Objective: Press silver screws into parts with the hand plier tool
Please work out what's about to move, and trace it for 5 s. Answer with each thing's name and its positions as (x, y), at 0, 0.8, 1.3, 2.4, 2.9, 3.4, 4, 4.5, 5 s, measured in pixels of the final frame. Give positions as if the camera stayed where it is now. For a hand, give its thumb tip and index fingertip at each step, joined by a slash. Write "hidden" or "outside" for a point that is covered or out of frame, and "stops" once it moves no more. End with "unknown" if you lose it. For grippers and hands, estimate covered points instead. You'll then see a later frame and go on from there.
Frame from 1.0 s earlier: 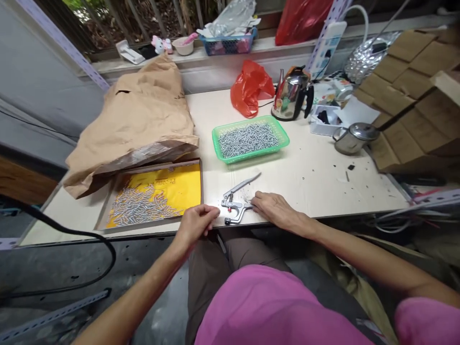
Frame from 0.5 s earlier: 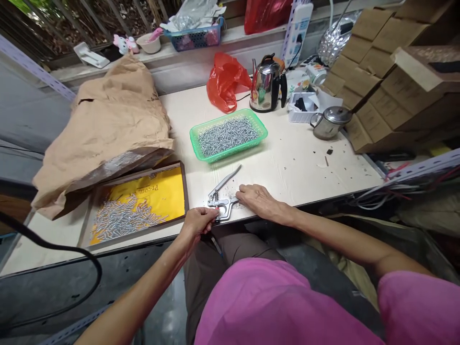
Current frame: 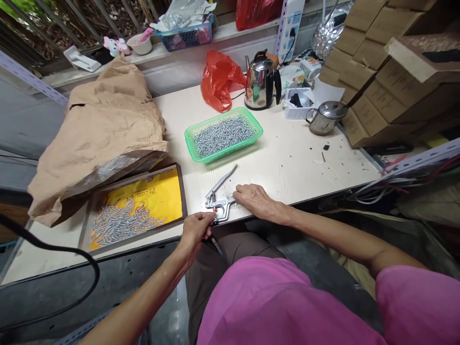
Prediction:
silver hand press pliers: (224, 202) (224, 202) (223, 201) (229, 192) (219, 206) (218, 189) (213, 214) (219, 209) (221, 205)
left hand: (219, 212)/(213, 221) (222, 213)/(215, 223) (218, 210)/(215, 210) (231, 200)/(229, 191) (253, 223)/(248, 203) (258, 233)/(249, 211) (127, 203)/(126, 207) (127, 203)/(131, 204) (213, 212)/(210, 216)
right hand: (240, 199)/(238, 200) (235, 203)/(227, 179) (235, 201)/(233, 188) (236, 199)/(236, 187) (225, 181)/(227, 181) (192, 227)/(195, 228) (217, 169)/(213, 158) (233, 207)/(229, 207) (241, 203)/(240, 207)

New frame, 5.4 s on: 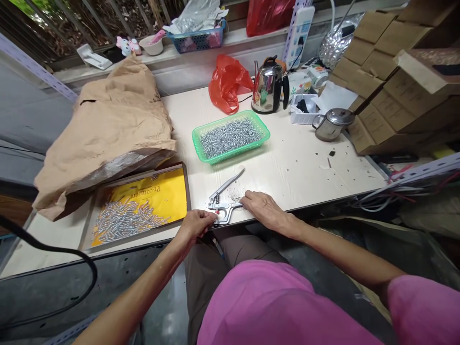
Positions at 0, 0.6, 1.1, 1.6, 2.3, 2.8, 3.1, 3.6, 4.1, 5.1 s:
silver hand press pliers: (227, 205) (227, 204) (227, 205) (236, 198) (223, 199) (214, 210) (225, 191) (220, 215) (223, 211) (230, 202)
left hand: (223, 216)/(217, 221) (222, 215)/(213, 224) (219, 213)/(214, 222) (235, 207)/(235, 190) (243, 214)/(245, 200) (257, 230)/(252, 210) (260, 238)/(253, 214) (140, 209)/(147, 214) (142, 205)/(144, 209) (223, 214)/(219, 222)
right hand: (248, 206)/(244, 207) (238, 210)/(232, 183) (240, 208)/(240, 193) (243, 208)/(243, 191) (244, 192)/(243, 188) (218, 209)/(220, 208) (203, 222)/(205, 224) (224, 157)/(223, 153) (243, 215)/(241, 215) (250, 199)/(247, 202)

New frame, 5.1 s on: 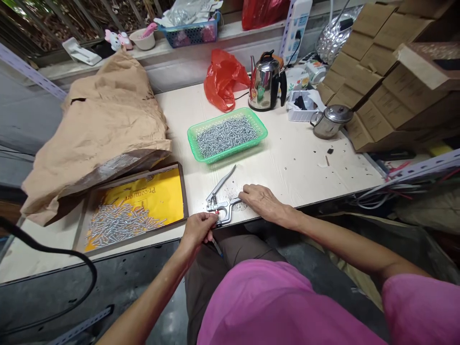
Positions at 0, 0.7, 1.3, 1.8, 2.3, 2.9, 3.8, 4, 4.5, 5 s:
silver hand press pliers: (227, 203) (227, 203) (232, 197) (234, 195) (232, 198) (210, 212) (215, 220) (215, 220) (222, 210) (225, 208)
left hand: (221, 216)/(216, 223) (221, 215)/(217, 224) (233, 207)/(231, 191) (236, 200)/(232, 189) (237, 203)/(236, 192) (258, 228)/(252, 208) (134, 216)/(141, 220) (138, 219)/(143, 224) (142, 207)/(139, 219) (205, 217)/(204, 216)
right hand: (248, 200)/(245, 202) (239, 205)/(227, 180) (237, 202)/(234, 188) (241, 198)/(240, 189) (242, 204)/(241, 189) (215, 210)/(215, 210) (216, 150)/(215, 144) (224, 190)/(220, 184) (238, 213)/(235, 210) (242, 206)/(238, 209)

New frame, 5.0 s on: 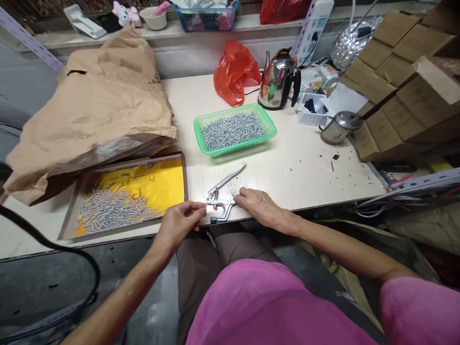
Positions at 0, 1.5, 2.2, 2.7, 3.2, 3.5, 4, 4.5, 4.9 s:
silver hand press pliers: (226, 203) (225, 201) (225, 200) (236, 191) (231, 191) (213, 193) (211, 202) (216, 205) (215, 205)
small silver screw: (206, 205) (215, 211) (213, 212) hidden hidden hidden hidden hidden hidden
left hand: (207, 209)/(205, 209) (219, 212)/(213, 217) (216, 211)/(208, 222) (236, 201)/(236, 180) (232, 189)/(226, 190) (235, 199)/(232, 187) (255, 217)/(247, 198) (214, 216)/(219, 210) (137, 206)/(139, 211)
right hand: (244, 202)/(240, 205) (242, 210)/(231, 174) (241, 206)/(239, 188) (242, 205)/(238, 185) (232, 187)/(235, 187) (233, 184)/(233, 180) (215, 192)/(215, 192) (194, 175)/(192, 178) (227, 164)/(224, 159)

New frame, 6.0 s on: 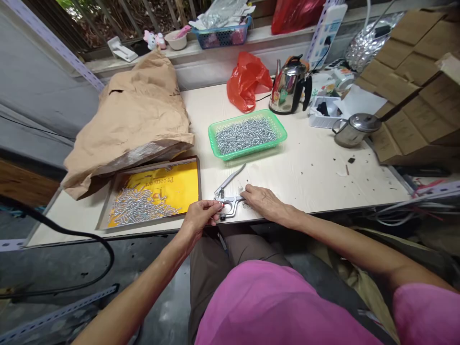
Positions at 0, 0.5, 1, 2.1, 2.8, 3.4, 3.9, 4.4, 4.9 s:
silver hand press pliers: (233, 199) (232, 196) (233, 198) (233, 199) (232, 200) (240, 193) (242, 195) (228, 199) (230, 186)
left hand: (227, 205)/(222, 207) (225, 204)/(220, 209) (225, 205)/(221, 211) (227, 209)/(221, 217) (229, 209)/(222, 218) (241, 202)/(239, 186) (243, 198)/(239, 198) (260, 218)/(260, 202) (267, 234)/(262, 212)
right hand: (248, 199)/(246, 200) (268, 160)/(267, 157) (242, 165)/(240, 167) (253, 196)/(253, 200) (243, 202)/(239, 181) (248, 202)/(241, 184) (247, 198)/(249, 197) (246, 177)/(248, 178) (216, 219)/(220, 220)

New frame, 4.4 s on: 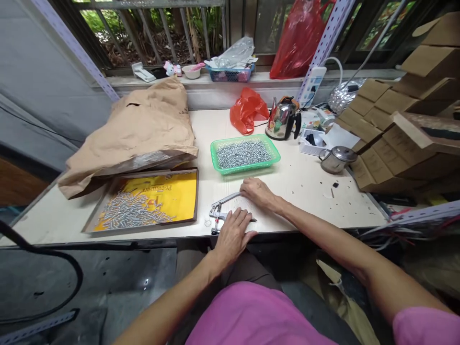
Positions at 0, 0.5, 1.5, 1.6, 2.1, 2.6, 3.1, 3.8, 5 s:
silver hand press pliers: (224, 212) (226, 199) (226, 216) (227, 215) (227, 215) (227, 216) (228, 210) (234, 206) (229, 199)
small silver screw: hidden hidden (194, 199) (212, 213) (218, 222) (218, 224) hidden hidden hidden
left hand: (254, 232)/(254, 217) (259, 250)/(255, 227) (193, 199)/(193, 202) (211, 212)/(210, 217) (221, 221)/(214, 230) (225, 222)/(214, 230) (230, 215)/(227, 208) (237, 207)/(235, 203) (234, 254)/(237, 249)
right hand: (242, 192)/(244, 193) (210, 230)/(214, 232) (238, 217)/(239, 220) (238, 216)/(238, 219) (242, 218)/(237, 218) (236, 222)/(233, 193) (235, 220)/(237, 202) (241, 207)/(245, 204) (216, 231)/(217, 231)

